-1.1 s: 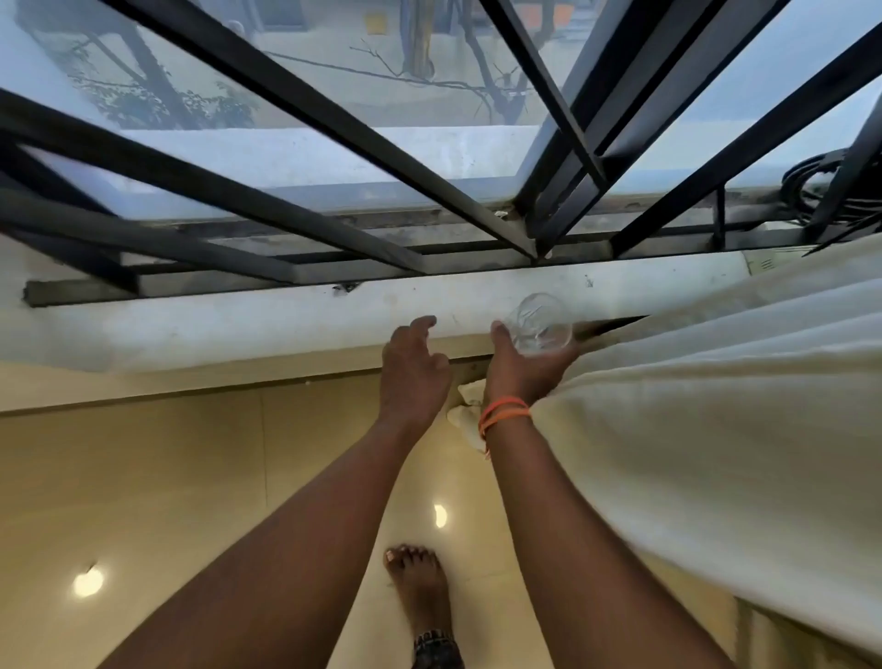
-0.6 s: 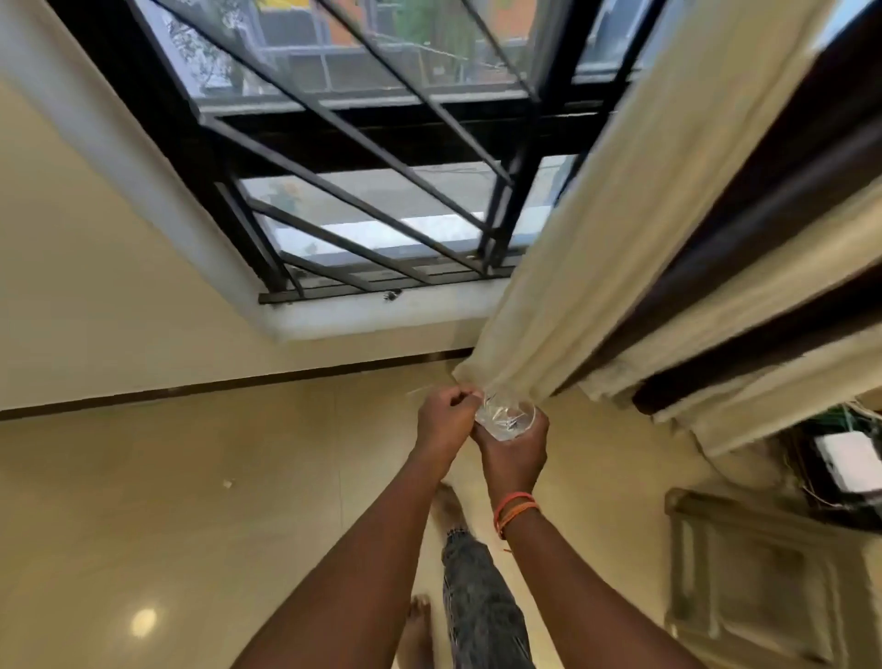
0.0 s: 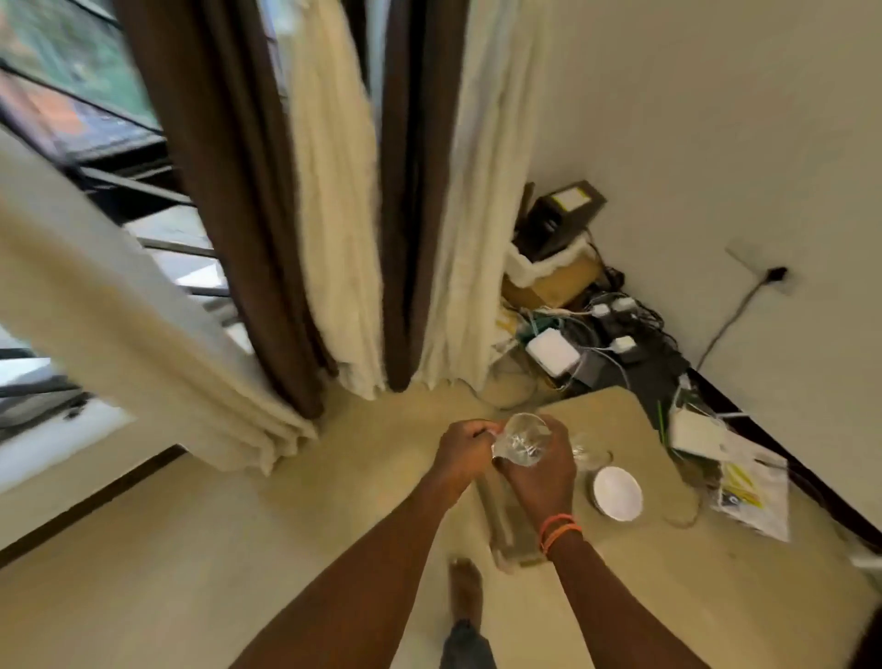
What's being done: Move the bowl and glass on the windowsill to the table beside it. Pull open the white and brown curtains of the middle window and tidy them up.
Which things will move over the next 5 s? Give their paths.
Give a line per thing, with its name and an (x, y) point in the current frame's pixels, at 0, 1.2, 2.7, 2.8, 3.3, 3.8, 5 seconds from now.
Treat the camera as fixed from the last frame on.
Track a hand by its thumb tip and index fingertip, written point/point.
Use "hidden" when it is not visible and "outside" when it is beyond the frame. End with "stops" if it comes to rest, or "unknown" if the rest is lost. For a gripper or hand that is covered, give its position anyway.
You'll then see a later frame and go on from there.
clear drinking glass: (524, 439) (625, 416) hidden hidden hidden hidden hidden
left hand: (498, 435)/(507, 434) (612, 414)/(609, 405) unknown
right hand: (493, 460)/(532, 424) (605, 427)/(642, 414) unknown

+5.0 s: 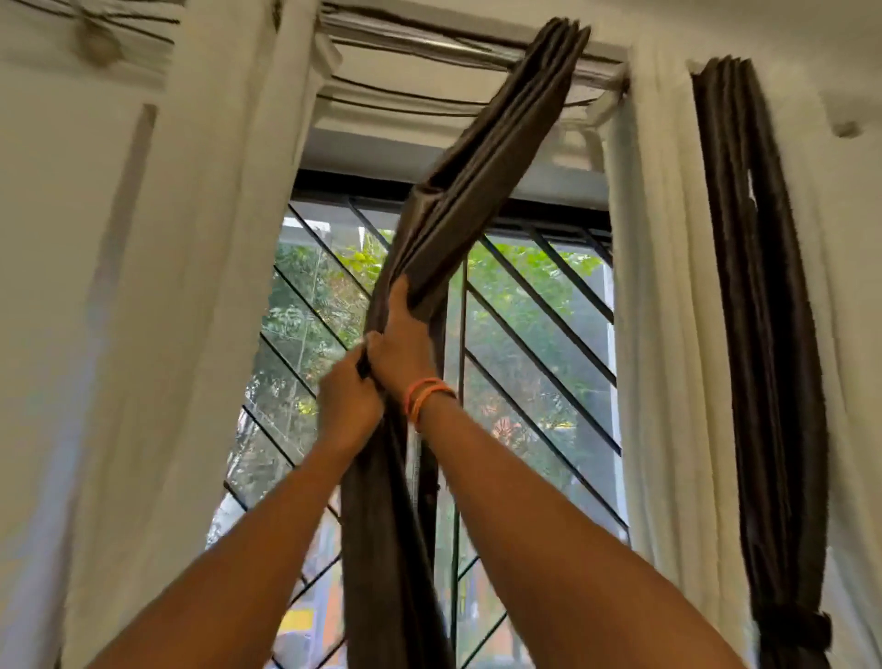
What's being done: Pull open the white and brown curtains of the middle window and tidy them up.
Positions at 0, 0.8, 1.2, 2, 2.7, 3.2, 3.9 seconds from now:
brown curtain: (397, 331) (425, 350) stops
white curtain: (671, 359) (671, 359) (670, 380) (496, 345) (540, 352) stops
brown curtain: (774, 359) (774, 359) (774, 359) (774, 359) (774, 359) (734, 369) (698, 369)
left hand: (380, 370)/(386, 359) (586, 434)/(558, 391) (688, 406)/(638, 398) (492, 383)/(480, 397) (743, 400)/(707, 400) (726, 389)/(712, 391) (681, 411)/(686, 419)
right hand: (376, 339)/(404, 275) (630, 411)/(669, 382) (668, 429)/(705, 370) (488, 398)/(505, 350) (750, 424)/(813, 391) (733, 436)/(743, 371) (705, 434)/(725, 368)

